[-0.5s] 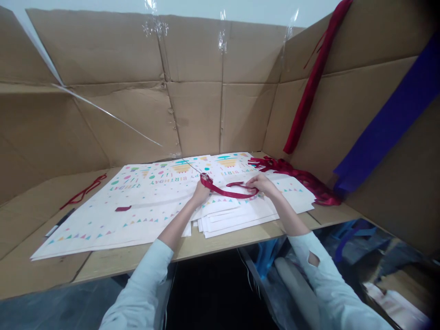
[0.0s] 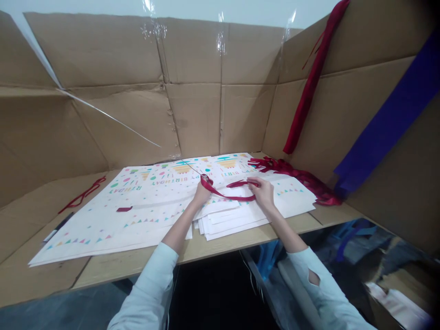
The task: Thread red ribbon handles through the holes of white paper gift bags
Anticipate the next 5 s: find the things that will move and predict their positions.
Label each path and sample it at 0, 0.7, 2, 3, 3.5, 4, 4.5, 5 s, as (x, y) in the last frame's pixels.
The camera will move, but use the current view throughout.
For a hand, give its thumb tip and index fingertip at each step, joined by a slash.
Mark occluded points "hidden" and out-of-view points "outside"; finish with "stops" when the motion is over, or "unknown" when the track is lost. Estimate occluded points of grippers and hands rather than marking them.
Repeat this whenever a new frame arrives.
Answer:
red satin ribbon: (234, 198) (223, 192) (215, 217) (215, 223) (213, 224) (216, 215) (223, 211) (240, 197)
long metal threading wire: (132, 130) (137, 121) (336, 169) (274, 198) (272, 203) (271, 209) (273, 204) (338, 197)
left hand: (214, 188)/(210, 185) (210, 188)/(211, 186) (209, 184)/(213, 182) (206, 180)/(206, 175) (205, 180)/(211, 176) (210, 180)/(210, 178) (216, 184)/(216, 180) (228, 195)/(225, 185)
right hand: (250, 185)/(247, 180) (240, 203)/(233, 198) (212, 173)/(213, 170) (230, 184)/(228, 184) (229, 187)/(226, 193) (227, 189)/(225, 192) (219, 185)/(218, 186) (238, 172)/(242, 173)

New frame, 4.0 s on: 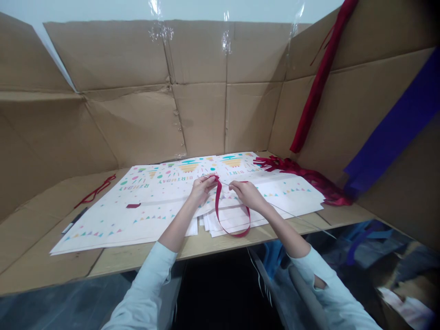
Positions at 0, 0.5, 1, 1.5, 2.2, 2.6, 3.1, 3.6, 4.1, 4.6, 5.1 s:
white birthday gift bag: (173, 192) (173, 192) (174, 193) (170, 202) stops
red satin ribbon: (221, 213) (228, 209) (244, 195) (251, 209) (250, 210) (251, 211) (250, 211) stops
long metal threading wire: (276, 207) (278, 202) (347, 196) (343, 168) (312, 179) (308, 180) (298, 186) (299, 188) (294, 196) (297, 201) (296, 199)
left hand: (215, 178)/(215, 176) (221, 182)/(221, 178) (233, 194)/(230, 184) (235, 210)/(232, 194) (235, 203)/(231, 191) (235, 204)/(230, 191) (234, 203)/(231, 191) (233, 201)/(230, 191) (233, 202)/(235, 196) (232, 202)/(235, 196) (232, 202)/(233, 199)
right hand: (232, 187)/(230, 190) (224, 183)/(223, 184) (243, 170)/(247, 172) (249, 189)/(252, 188) (248, 192)/(247, 191) (246, 192)/(247, 191) (240, 194)/(241, 196) (237, 193)/(237, 194) (249, 182)/(249, 184) (246, 194)/(250, 192) (249, 192)/(247, 193)

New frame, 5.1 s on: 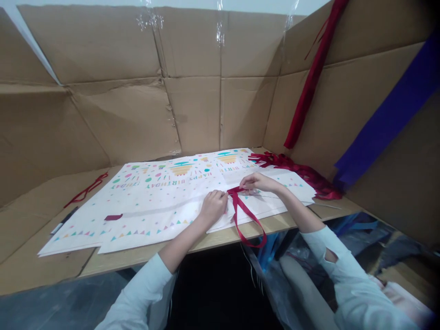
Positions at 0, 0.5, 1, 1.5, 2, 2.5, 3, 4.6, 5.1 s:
long metal threading wire: (289, 194) (280, 195) (277, 196) (279, 200) (266, 196) (267, 196) (291, 204) (296, 200) (301, 201)
right hand: (243, 189)/(241, 190) (233, 185)/(233, 186) (229, 183)/(229, 186) (224, 180)/(223, 182) (224, 182)/(221, 183) (222, 184)/(221, 183) (245, 187)/(244, 188) (244, 179)/(247, 177) (248, 181)/(249, 177)

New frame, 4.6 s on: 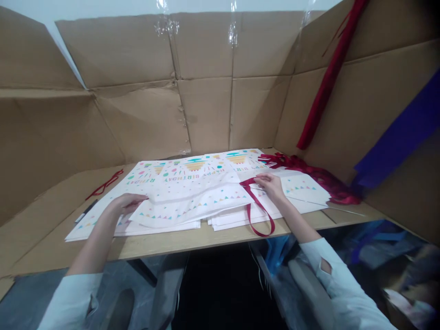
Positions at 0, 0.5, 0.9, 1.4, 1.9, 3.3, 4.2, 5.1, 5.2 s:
white birthday gift bag: hidden hidden (185, 195) (194, 191) (194, 192) (182, 195) (184, 190) stops
long metal threading wire: (309, 203) (314, 204) (312, 204) (308, 200) (307, 204) (310, 204) (294, 199) (299, 202) (298, 202)
right hand: (254, 179)/(257, 177) (257, 181)/(259, 177) (258, 182)/(261, 179) (258, 185)/(260, 180) (259, 184)/(261, 180) (259, 183)/(261, 179) (240, 174)/(240, 171) (283, 199)/(280, 194) (295, 206)/(291, 202)

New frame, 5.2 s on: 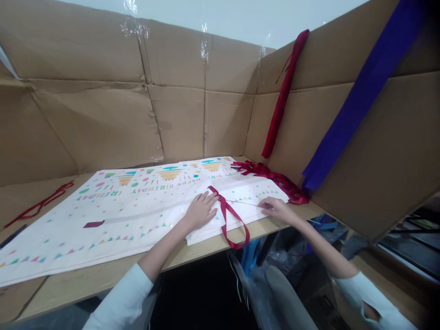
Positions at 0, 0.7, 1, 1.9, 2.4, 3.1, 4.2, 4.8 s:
white birthday gift bag: (151, 205) (151, 205) (151, 205) (147, 209) (144, 215) stops
red satin ribbon: (229, 214) (229, 213) (230, 212) (226, 208) (225, 205) (221, 201) (214, 193) (217, 193)
long metal threading wire: (265, 207) (255, 190) (245, 196) (231, 197) (229, 194) (231, 193) (223, 194) hidden
left hand: (217, 209)/(219, 198) (218, 209)/(218, 196) (218, 208)/(220, 196) (217, 207)/(217, 195) (216, 206)/(215, 193) (216, 205)/(215, 193) (216, 206)/(215, 193) (216, 205)/(213, 190)
right hand: (262, 211)/(259, 208) (258, 191)/(255, 191) (252, 195)/(250, 196) (236, 196)/(232, 198) (236, 193)/(232, 194) (242, 191)/(241, 192) (227, 193)/(227, 194) (221, 194)/(221, 193)

